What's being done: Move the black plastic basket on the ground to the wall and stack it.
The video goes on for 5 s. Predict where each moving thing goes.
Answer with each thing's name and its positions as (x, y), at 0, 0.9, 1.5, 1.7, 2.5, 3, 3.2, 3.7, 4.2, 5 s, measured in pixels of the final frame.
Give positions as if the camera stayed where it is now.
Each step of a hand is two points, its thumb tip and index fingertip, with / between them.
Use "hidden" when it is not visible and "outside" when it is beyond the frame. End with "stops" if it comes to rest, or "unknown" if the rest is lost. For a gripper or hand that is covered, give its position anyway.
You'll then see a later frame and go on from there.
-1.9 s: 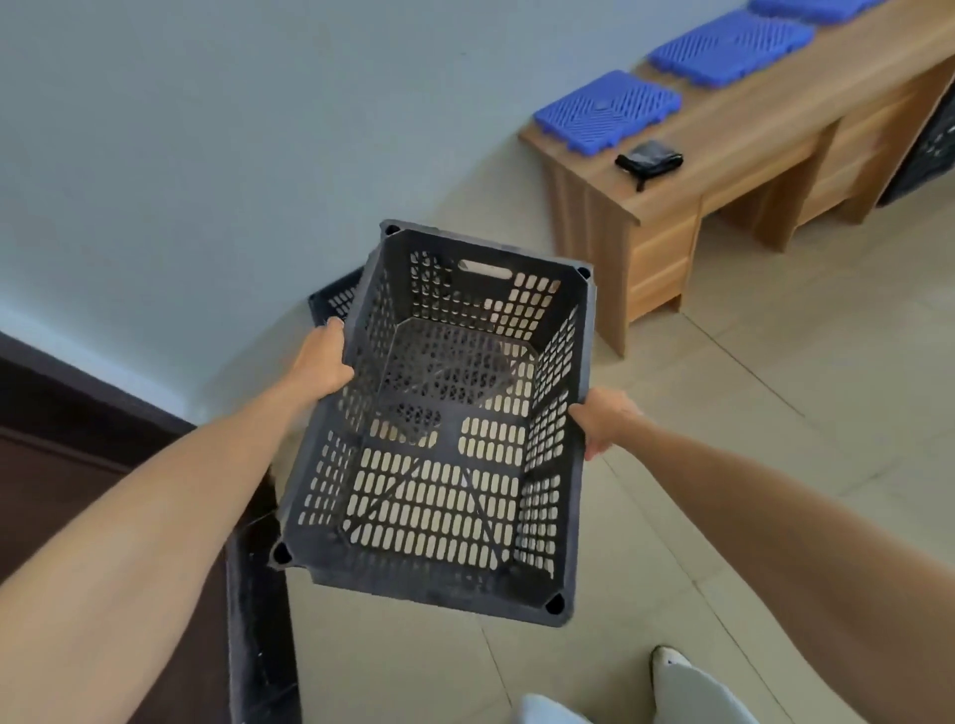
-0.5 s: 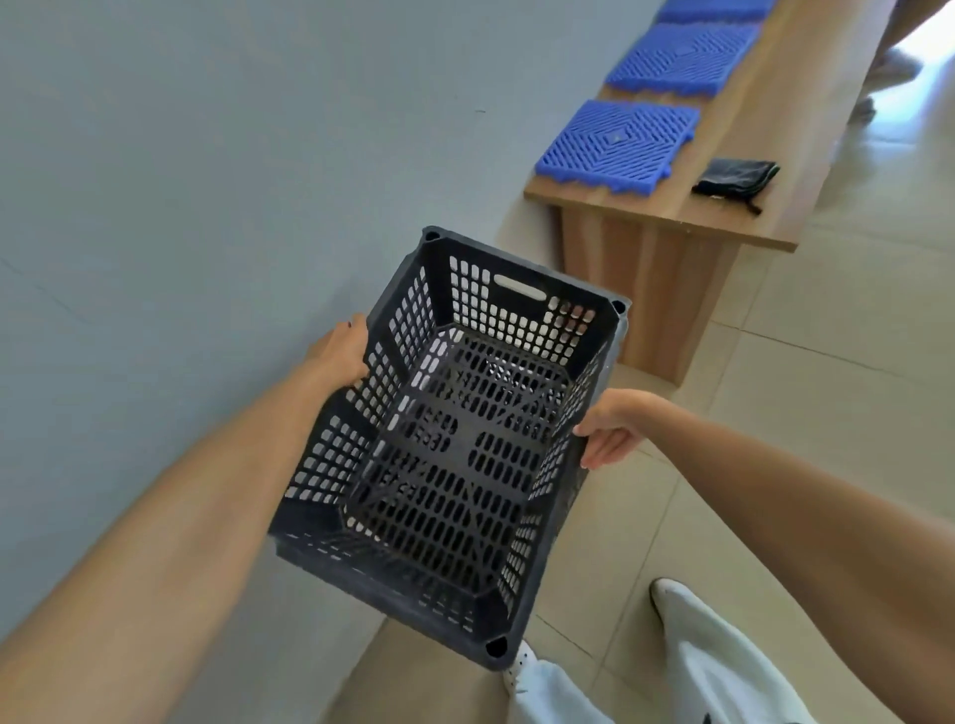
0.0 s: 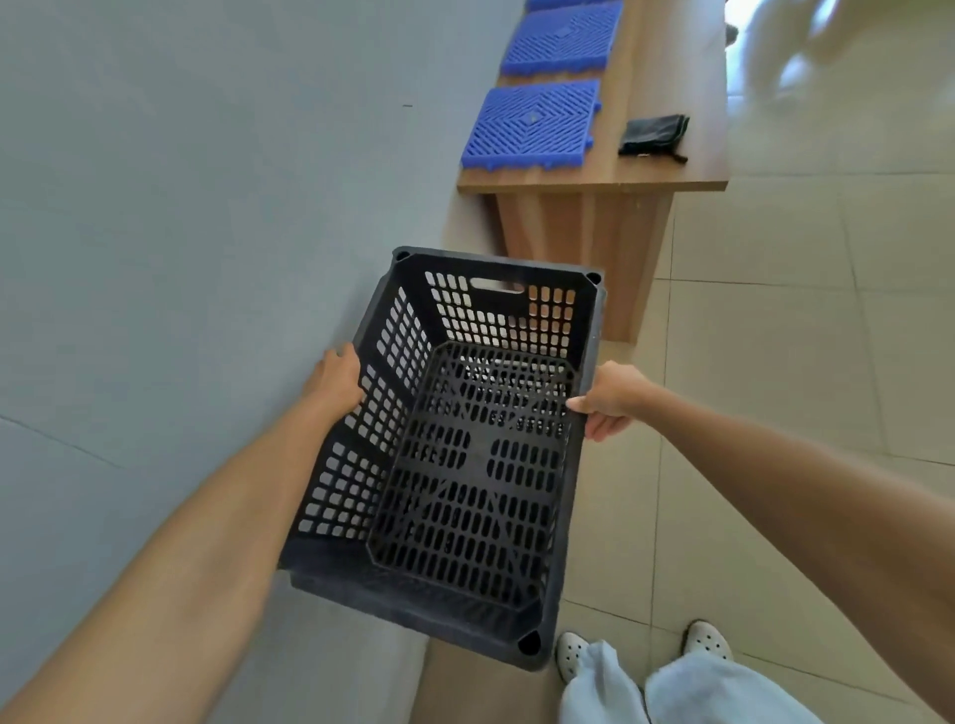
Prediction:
black plastic basket: (455, 445) (448, 442) (463, 430) (465, 416) (457, 400) (461, 406) (465, 407) stops
left hand: (348, 386)/(348, 362) (368, 378)/(364, 363) (566, 427)/(537, 441) (577, 437)/(526, 428) (552, 426)/(529, 427) (548, 466)/(517, 455) (559, 466)/(525, 453) (489, 547)/(482, 548) (483, 550)/(487, 573) (405, 518)/(407, 496)
right hand: (564, 402)/(586, 426) (545, 397)/(585, 407) (571, 396)/(547, 379) (567, 371)/(540, 366) (556, 349)/(537, 356) (561, 368)/(552, 364) (565, 373)/(557, 365) (500, 520)/(501, 515) (493, 512)/(510, 509) (469, 545)/(481, 539)

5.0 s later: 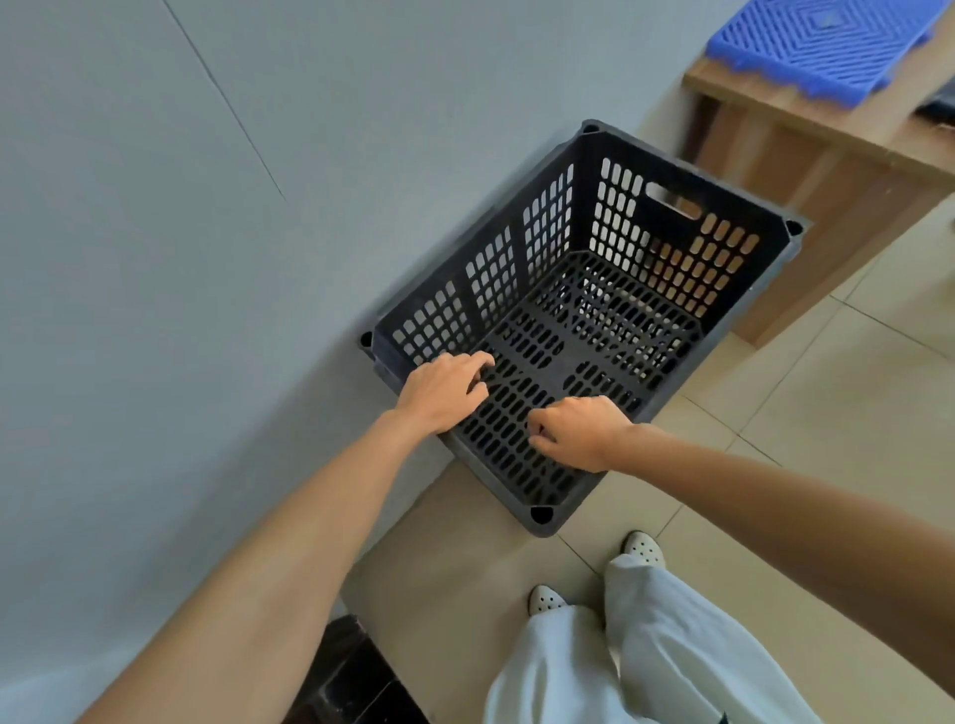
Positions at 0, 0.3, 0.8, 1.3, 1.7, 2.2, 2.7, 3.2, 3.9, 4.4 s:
left hand: (481, 378)/(490, 361) (467, 283)/(483, 256) (496, 243)/(488, 208) (500, 257)/(480, 210) (581, 190)/(589, 137) (689, 147)/(685, 153) (688, 150)/(681, 158) (684, 195)/(696, 178) outside outside
right hand: (528, 431)/(539, 433) (531, 275)/(514, 266) (521, 213)/(499, 199) (532, 225)/(495, 191) (649, 174)/(648, 117) (685, 194)/(687, 170) (686, 202)/(687, 166) (744, 213)/(742, 183) outside outside

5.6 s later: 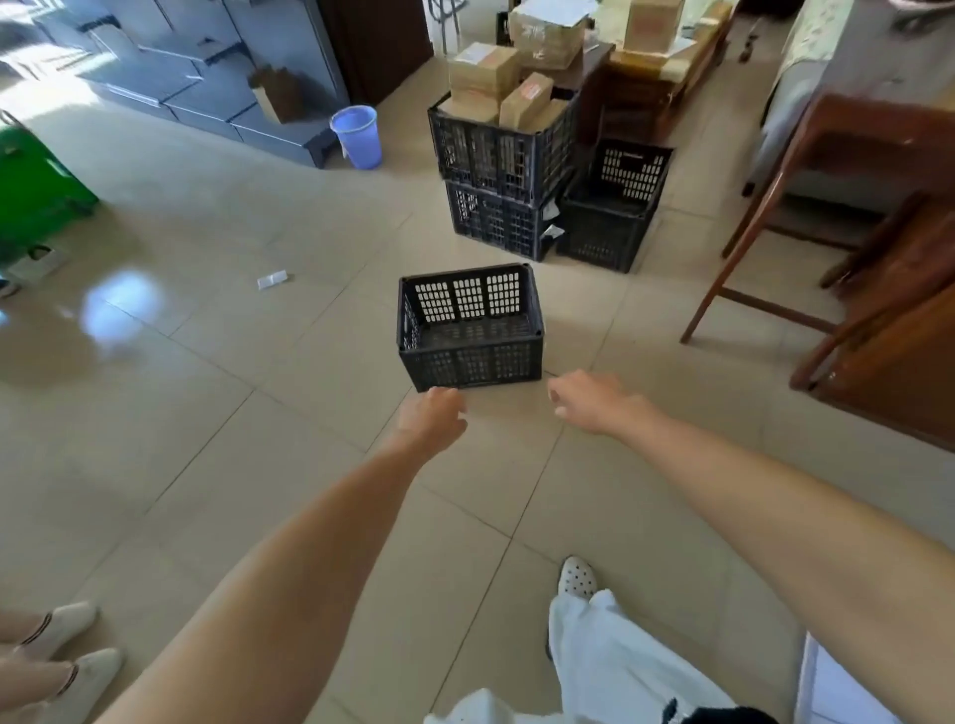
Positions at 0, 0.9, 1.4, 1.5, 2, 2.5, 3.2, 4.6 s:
black plastic basket: (470, 328) (470, 328) (470, 328) (470, 328) (470, 328) (467, 330) (473, 318) (488, 644)
left hand: (458, 416)/(462, 406) (448, 213)/(448, 216) (447, 211)/(451, 214) (447, 218)/(455, 221) (461, 275)/(462, 280) (473, 320)/(451, 341) (452, 306)/(451, 334) outside
right hand: (562, 403)/(559, 399) (482, 175)/(481, 181) (465, 163)/(464, 173) (463, 168)/(464, 178) (479, 236)/(479, 239) (475, 276)/(469, 268) (458, 251)/(470, 249) (335, 589)/(322, 579)

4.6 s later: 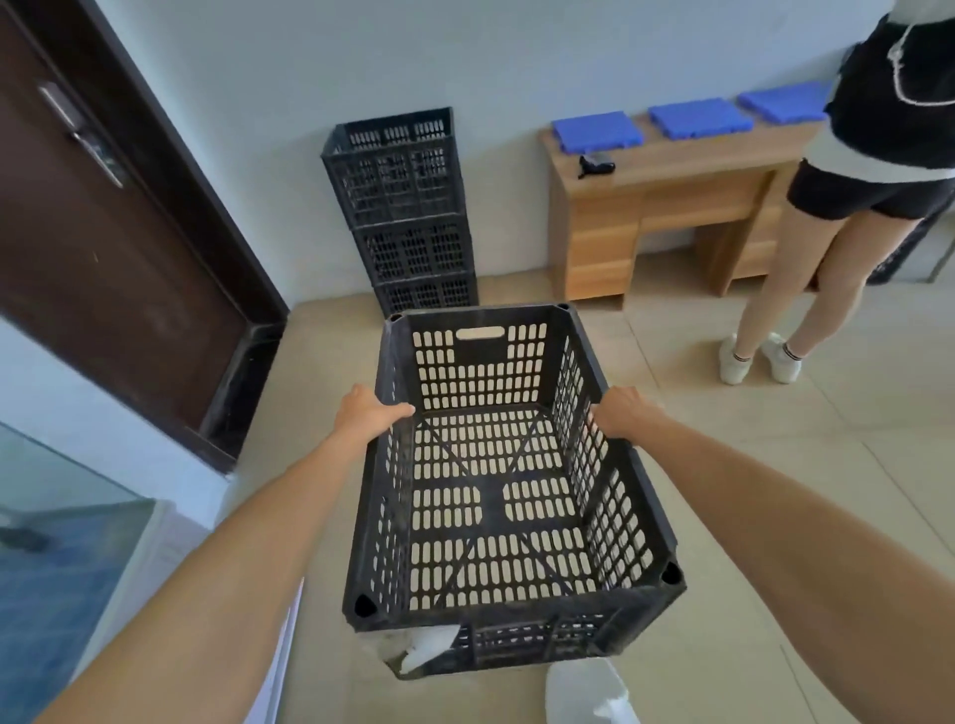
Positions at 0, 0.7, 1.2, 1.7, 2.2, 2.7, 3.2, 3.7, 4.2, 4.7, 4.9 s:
black plastic basket: (500, 485) (364, 268) (295, 165) (295, 105) (308, 95) (339, 88) (350, 90) (368, 87) (367, 85) (358, 71) (366, 73)
left hand: (416, 409)/(382, 402) (277, 224)/(259, 223) (238, 91)/(231, 89) (256, 23)/(258, 18) (304, 13)/(310, 10) (338, 15)/(344, 13) (361, 27)/(375, 17) (380, 24)/(392, 17) (369, 16)/(379, 12) (349, 20)/(364, 23) (352, 33)/(358, 38)
right hand: (596, 407)/(613, 413) (412, 197)/(430, 204) (349, 123)/(359, 134) (305, 93)/(326, 122) (296, 63)/(311, 93) (317, 55)/(323, 74) (324, 51)/(338, 51) (351, 44)/(361, 48) (355, 48)/(361, 51) (360, 52)/(369, 52) (372, 55)/(377, 53)

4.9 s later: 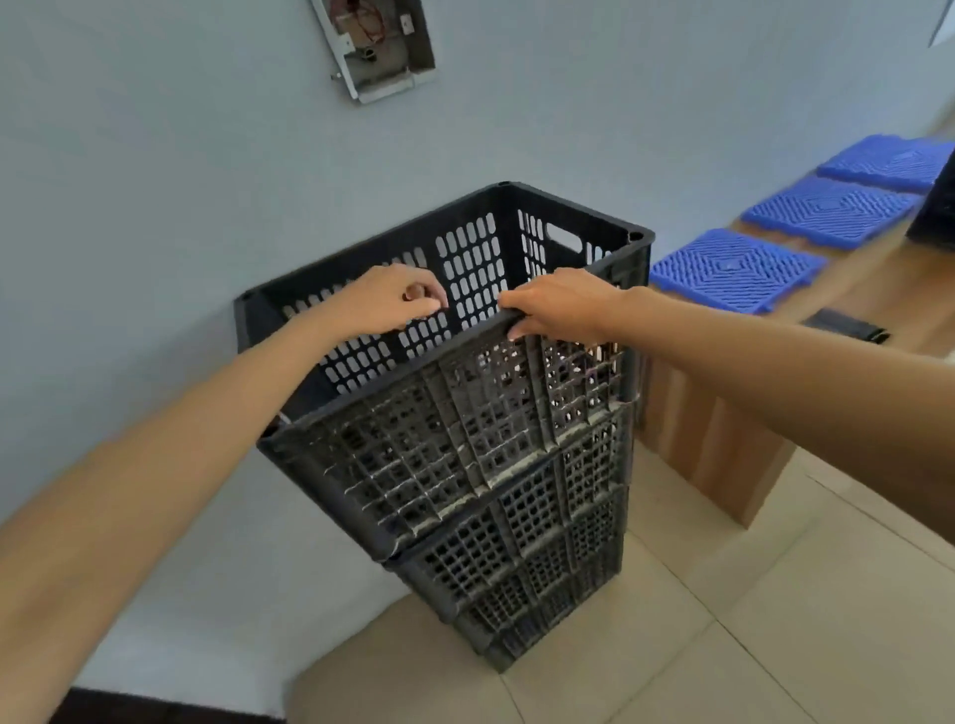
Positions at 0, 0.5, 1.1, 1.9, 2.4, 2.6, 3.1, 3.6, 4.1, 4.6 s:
black plastic basket: (455, 358) (466, 345) (472, 347) (460, 357) stops
left hand: (439, 302)/(445, 305) (450, 352)/(436, 366) (453, 359)/(432, 369) (344, 379)/(368, 404) (348, 381)/(369, 395) (317, 351)/(341, 360) (303, 334)/(330, 340) (329, 285)/(339, 265) (373, 289)/(372, 235) (385, 278)/(392, 226)
right hand: (508, 335)/(512, 324) (530, 331)/(535, 315) (527, 336)/(533, 317) (354, 389)/(393, 389) (350, 383)/(401, 396) (308, 389)/(348, 399) (238, 434)/(217, 424) (328, 279)/(319, 275) (417, 273)/(384, 230) (428, 265)/(402, 220)

